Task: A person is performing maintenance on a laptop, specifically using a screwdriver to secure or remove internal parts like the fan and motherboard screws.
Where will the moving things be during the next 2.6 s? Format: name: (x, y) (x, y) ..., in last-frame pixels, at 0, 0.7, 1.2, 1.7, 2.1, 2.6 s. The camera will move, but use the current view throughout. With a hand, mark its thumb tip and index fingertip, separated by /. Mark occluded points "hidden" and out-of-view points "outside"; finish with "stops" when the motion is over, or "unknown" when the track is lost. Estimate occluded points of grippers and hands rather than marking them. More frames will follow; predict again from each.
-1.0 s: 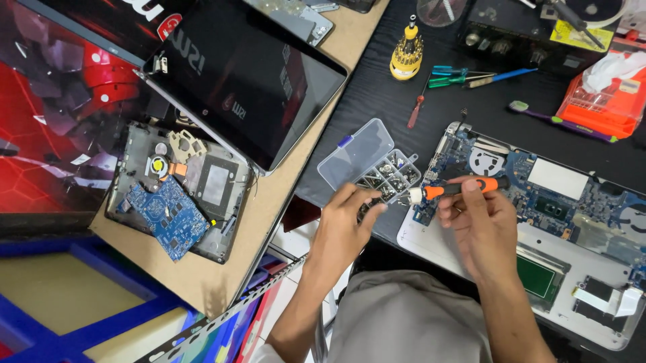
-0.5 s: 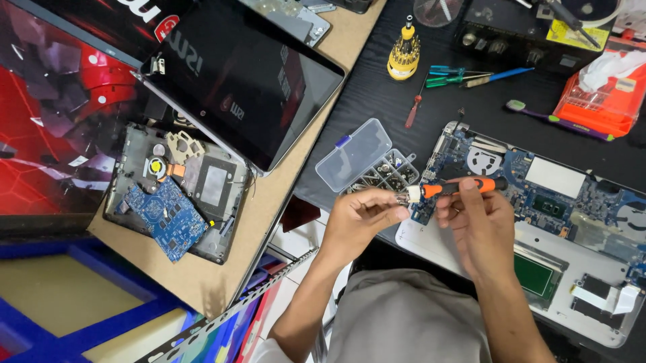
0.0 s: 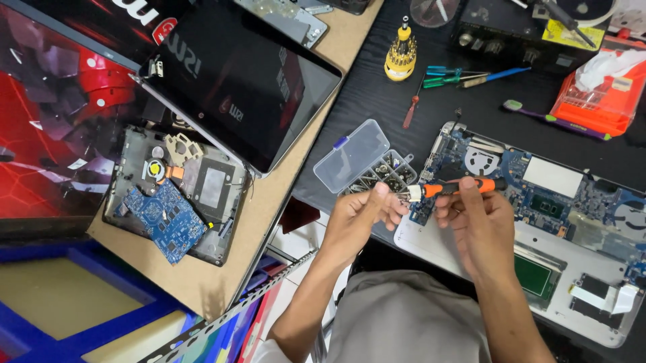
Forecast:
orange and black screwdriver: (455, 189) (450, 187) (450, 188) (453, 185) (459, 184) (468, 187)
left hand: (385, 184)/(403, 207) (400, 203)/(399, 196) (397, 205)/(395, 194) (392, 200)/(392, 196) (385, 198)/(383, 196) (376, 204)/(380, 195)
right hand: (463, 179)/(447, 186) (456, 180)/(443, 184) (458, 181)/(442, 183) (460, 179)/(444, 179) (467, 177)/(450, 177) (480, 179)/(459, 187)

